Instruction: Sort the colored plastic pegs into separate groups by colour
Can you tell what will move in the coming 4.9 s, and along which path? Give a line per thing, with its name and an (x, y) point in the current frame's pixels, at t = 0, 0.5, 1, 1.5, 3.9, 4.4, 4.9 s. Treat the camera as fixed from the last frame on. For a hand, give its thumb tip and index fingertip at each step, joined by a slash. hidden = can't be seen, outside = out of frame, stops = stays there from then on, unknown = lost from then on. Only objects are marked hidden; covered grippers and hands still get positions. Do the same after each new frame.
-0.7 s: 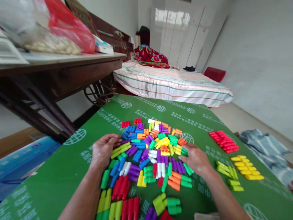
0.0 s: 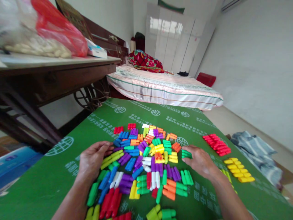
green triple peg block: (186, 155) (197, 139) (203, 130) hidden (199, 129) (202, 129) (202, 129)
right hand: (185, 158)/(180, 149) (197, 125)/(200, 126) (200, 123)/(204, 127) unknown

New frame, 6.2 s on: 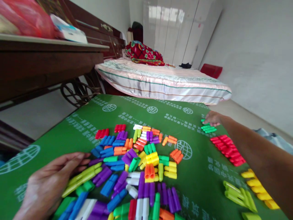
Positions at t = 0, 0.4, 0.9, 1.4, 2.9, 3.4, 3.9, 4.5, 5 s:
green triple peg block: (121, 212) (121, 212) (121, 212) (121, 212) (197, 119) (197, 121) (197, 124) (200, 126) (200, 126)
left hand: (84, 156)/(84, 155) (86, 157)/(86, 156) (87, 158)/(87, 157) (86, 160)/(88, 160) (87, 157)/(87, 156) (88, 157)/(86, 156) (87, 157)/(87, 156) (85, 160)/(87, 161) (86, 164)/(89, 164)
right hand: (202, 123)/(207, 124) (201, 122)/(204, 122) (177, 193)/(183, 194) (156, 176)/(158, 178) (199, 124)/(194, 118) unknown

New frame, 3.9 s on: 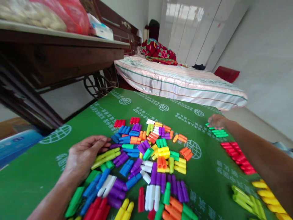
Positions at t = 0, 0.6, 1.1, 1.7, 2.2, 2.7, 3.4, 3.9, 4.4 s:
green double peg block: outside outside outside outside outside (156, 162) (209, 153) (208, 153) (209, 150)
left hand: (111, 139)/(109, 138) (109, 141)/(110, 142) (109, 144)/(111, 145) (108, 145)/(110, 146) (109, 145)/(110, 146) (108, 140)/(108, 140) stops
right hand: (208, 123)/(210, 126) (155, 142)/(154, 141) (141, 166)/(147, 165) outside outside (157, 166)/(155, 158) (206, 154)/(203, 145) (211, 156)/(200, 151) (212, 150)/(206, 144)

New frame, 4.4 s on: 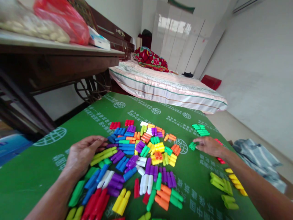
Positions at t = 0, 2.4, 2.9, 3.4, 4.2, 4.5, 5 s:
green double peg block: (193, 145) (204, 133) (204, 135) stops
green double peg block: (105, 163) (105, 163) (105, 163) (105, 163) (105, 163) (105, 170) (105, 175)
left hand: (107, 140)/(106, 139) (109, 139)/(106, 140) (109, 140)/(106, 139) (108, 140)/(107, 140) (105, 144)/(106, 145) stops
right hand: (196, 147)/(192, 143) (204, 127)/(204, 127) unknown

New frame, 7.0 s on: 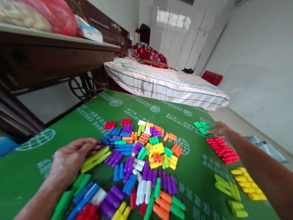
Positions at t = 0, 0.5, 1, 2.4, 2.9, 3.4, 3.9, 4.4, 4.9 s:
lime double peg block: (104, 153) (104, 153) (104, 153) (180, 134) (181, 133) (181, 124) stops
left hand: (99, 142)/(98, 141) (99, 142)/(98, 141) (98, 146)/(99, 147) (97, 144)/(99, 145) (98, 144)/(99, 144) (99, 142)/(99, 143) (99, 143)/(99, 144) (98, 144)/(99, 145) (97, 145)/(100, 146)
right hand: (208, 131)/(214, 133) (208, 126)/(213, 132) (166, 144)/(165, 140) (176, 128)/(181, 133) (187, 135)/(177, 130) (182, 127)/(179, 123) (180, 129)/(178, 123) (174, 128)/(172, 126) (157, 147)/(156, 145)

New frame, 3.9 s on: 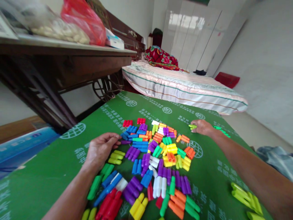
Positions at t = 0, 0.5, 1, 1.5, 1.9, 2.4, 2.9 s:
green triple peg block: (167, 141) (167, 141) (167, 141) (167, 141) (196, 129) (211, 127) (211, 127)
right hand: (192, 131)/(191, 125) (186, 129)/(184, 127) (170, 146)/(169, 144) (171, 146)/(167, 141) (196, 134)/(198, 132) (210, 128)/(217, 131) (210, 127)/(217, 130)

